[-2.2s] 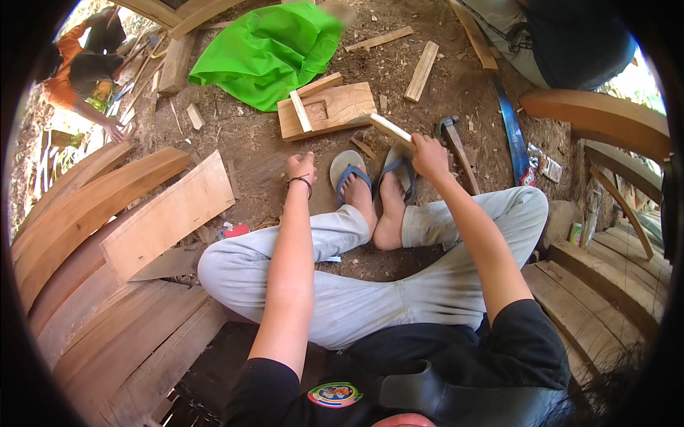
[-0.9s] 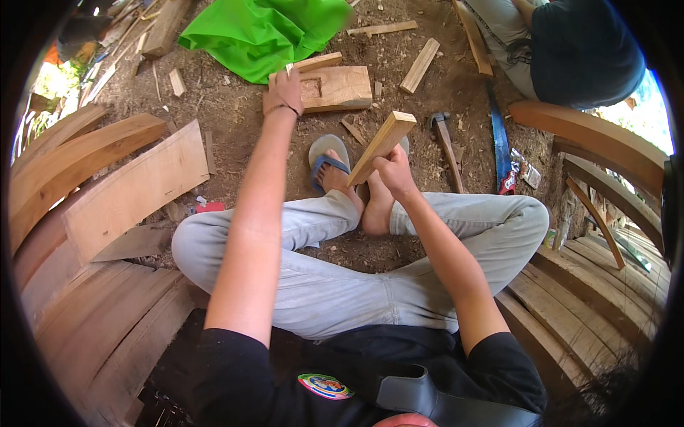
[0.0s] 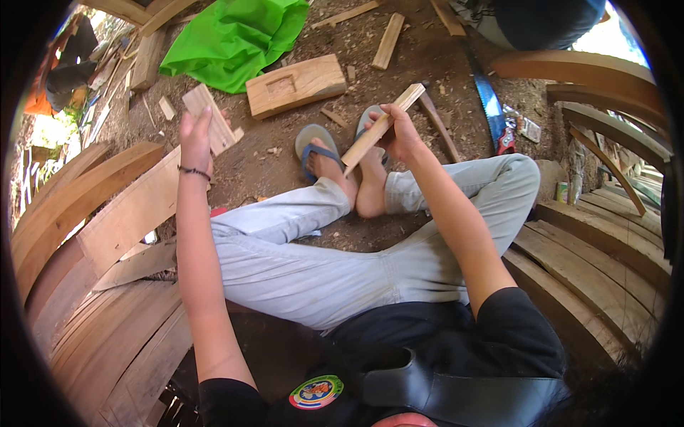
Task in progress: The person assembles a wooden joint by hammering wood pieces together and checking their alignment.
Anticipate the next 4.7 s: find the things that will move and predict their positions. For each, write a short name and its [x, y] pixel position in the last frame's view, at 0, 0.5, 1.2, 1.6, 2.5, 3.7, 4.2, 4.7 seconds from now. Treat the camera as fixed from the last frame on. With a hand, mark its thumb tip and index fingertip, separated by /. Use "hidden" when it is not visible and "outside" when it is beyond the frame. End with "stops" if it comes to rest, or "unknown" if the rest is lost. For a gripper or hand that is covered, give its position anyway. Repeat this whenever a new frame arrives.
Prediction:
L-shaped wooden joint: [214, 121] [233, 130] [263, 110] [285, 135] [303, 138] [290, 131] [131, 223] [141, 218]
long pale wooden stick: [383, 127] [456, 113] stops
short wooden piece: [388, 41] [388, 41] [335, 108] [329, 136] [329, 146] [341, 133] [356, 127] [356, 127]
left hand: [208, 106]/[209, 103] [240, 102]/[218, 92] [271, 122]/[260, 79] [302, 147]/[299, 107] [312, 147]/[308, 111] [297, 136]/[288, 103] [97, 190]/[87, 185] [113, 214]/[97, 232]
right hand: [383, 106]/[380, 110] [395, 72]/[418, 65] [348, 139]/[336, 118] [349, 162]/[337, 142] [329, 156]/[325, 133] [343, 153]/[336, 129] [361, 72]/[362, 66] [246, 164]/[243, 161]

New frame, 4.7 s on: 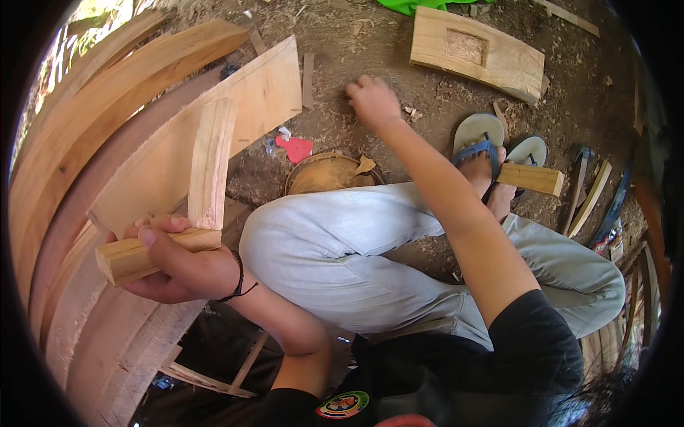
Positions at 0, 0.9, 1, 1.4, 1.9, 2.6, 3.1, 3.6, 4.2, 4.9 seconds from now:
L-shaped wooden joint: [192, 219] [212, 243] [225, 262] [252, 286] [331, 333] [413, 277] [432, 283] [509, 204] [505, 192] [505, 190]
short wooden piece: [530, 178] [530, 178] [530, 178] [530, 178] [530, 178] [511, 193] [507, 204] [514, 193] stops
left hand: [137, 226]/[112, 233] [148, 246]/[109, 219] [149, 284]/[103, 235] [163, 312]/[91, 245] [365, 347]/[222, 271] [435, 281]/[432, 247] [429, 290]/[476, 260] [495, 218]/[539, 189] [491, 209]/[527, 174] [493, 206]/[520, 171]
right hand: [358, 102]/[355, 95] [366, 107]/[364, 100] [366, 107]/[359, 100] [359, 110]/[358, 105] [585, 157]/[592, 139] [500, 204]/[511, 185] [498, 212]/[507, 192] [508, 203]/[518, 168] [495, 196]/[508, 166] [497, 197]/[511, 168]

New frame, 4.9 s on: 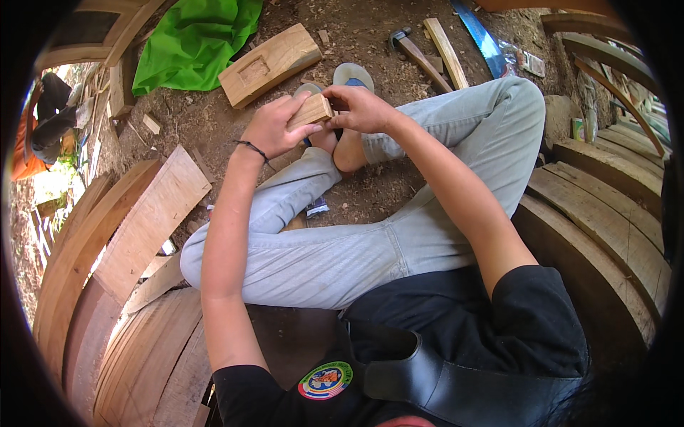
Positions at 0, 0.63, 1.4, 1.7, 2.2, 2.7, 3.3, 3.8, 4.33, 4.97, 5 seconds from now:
claw hammer with wooden handle: [419, 58] [419, 58] [419, 58] [419, 58] [419, 58] [419, 58] [419, 58] [419, 58] [416, 54] [342, 82] [343, 87]
left hand: [315, 129]/[308, 93] [315, 130]/[311, 92] [320, 125]/[320, 92] [324, 124]/[321, 92] [327, 118]/[317, 88] [330, 119]/[318, 83] [315, 102]/[309, 93] [313, 101]/[309, 93] [317, 105]/[312, 97] stops
right hand: [330, 124]/[320, 99] [329, 123]/[319, 99] [329, 99]/[326, 87] [330, 104]/[327, 92] [331, 104]/[322, 93] [328, 98]/[325, 90] [322, 107]/[318, 98] [325, 111]/[315, 95] [416, 66]/[431, 57] [343, 111]/[338, 79] [345, 118]/[341, 85]

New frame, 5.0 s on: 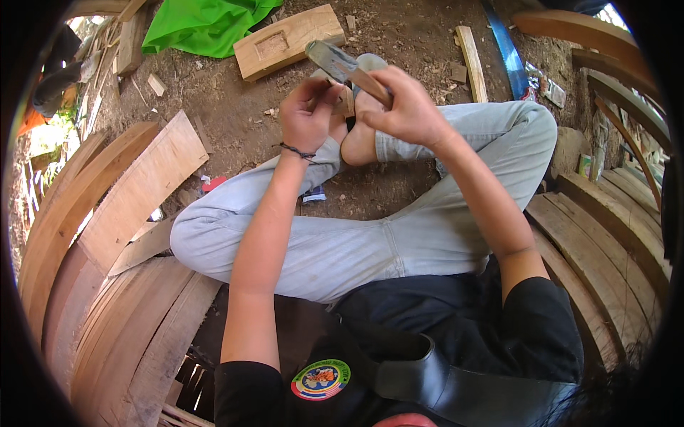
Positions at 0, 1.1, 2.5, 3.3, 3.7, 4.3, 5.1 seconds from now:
L-shaped wooden joint: [340, 102] [336, 105] [286, 108] [300, 105] [295, 107] stops
claw hammer with wooden handle: [367, 82] [355, 85] [356, 86] [355, 84] [356, 84] [357, 82] [398, 87]
left hand: [336, 90]/[333, 84] [337, 90]/[330, 86] [338, 98]/[332, 96] [340, 102]/[333, 98] [336, 96]/[336, 93] [335, 97]/[332, 95] [342, 99]/[337, 95]
right hand: [363, 114]/[365, 79] [336, 120]/[344, 88] [335, 120]/[342, 86] [336, 115]/[343, 85] [335, 115]/[341, 84] [347, 112]/[350, 79] [418, 116]/[426, 111]

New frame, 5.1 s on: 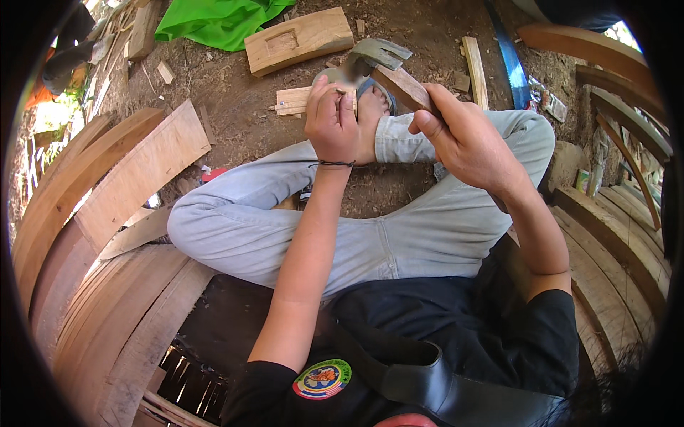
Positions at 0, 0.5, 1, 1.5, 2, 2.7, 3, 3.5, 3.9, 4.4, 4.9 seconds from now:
claw hammer with wooden handle: [401, 85] [399, 86] [389, 94] [403, 64] [387, 99] [393, 120] [403, 85] [399, 97] [415, 59] [393, 92] [410, 95]
right hand: [418, 115]/[426, 112] [410, 115]/[419, 113] [407, 119]/[411, 107] [418, 99]/[425, 90] [406, 127]/[415, 115] [406, 141]/[412, 117] [419, 113]/[434, 109] [412, 119]/[427, 110] [412, 117]/[423, 103] [413, 122]/[420, 114] [411, 115]/[422, 101]

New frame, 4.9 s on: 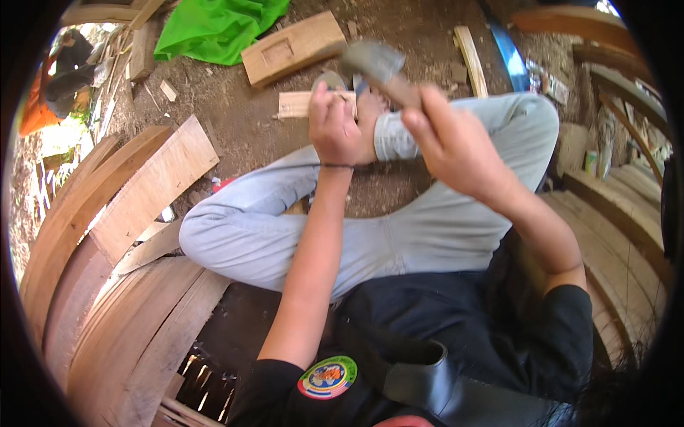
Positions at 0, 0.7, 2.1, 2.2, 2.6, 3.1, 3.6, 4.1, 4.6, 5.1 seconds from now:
L-shaped wooden joint: [301, 105] [323, 98] [269, 124] [273, 127] [281, 107] [325, 115] [344, 111] [343, 113] [336, 122] [338, 119]
claw hammer with wooden handle: [397, 89] [414, 89] [333, 95] [334, 94] [327, 94] [369, 74] [372, 105] [375, 94] [337, 84] [340, 78]
thin metal nail: [331, 94] [317, 90] [228, 110] [233, 111] [267, 96] [322, 103] [346, 105] [343, 109] hidden hidden
left hand: [347, 99]/[342, 96] [321, 117]/[317, 83] [268, 117]/[230, 91] [271, 119]/[234, 90] [283, 124]/[272, 85] [317, 131]/[333, 94] [341, 130]/[339, 88] [339, 126]/[338, 91] [336, 122]/[336, 103] [338, 126]/[338, 92]
right hand: [399, 108]/[410, 93] [408, 108]/[413, 106] [339, 114]/[341, 90] [342, 114]/[343, 90] [333, 118]/[332, 98] [355, 98]/[366, 85] [360, 126]/[368, 110] [362, 110]/[373, 98] [329, 104]/[344, 89] [331, 95]/[351, 90]

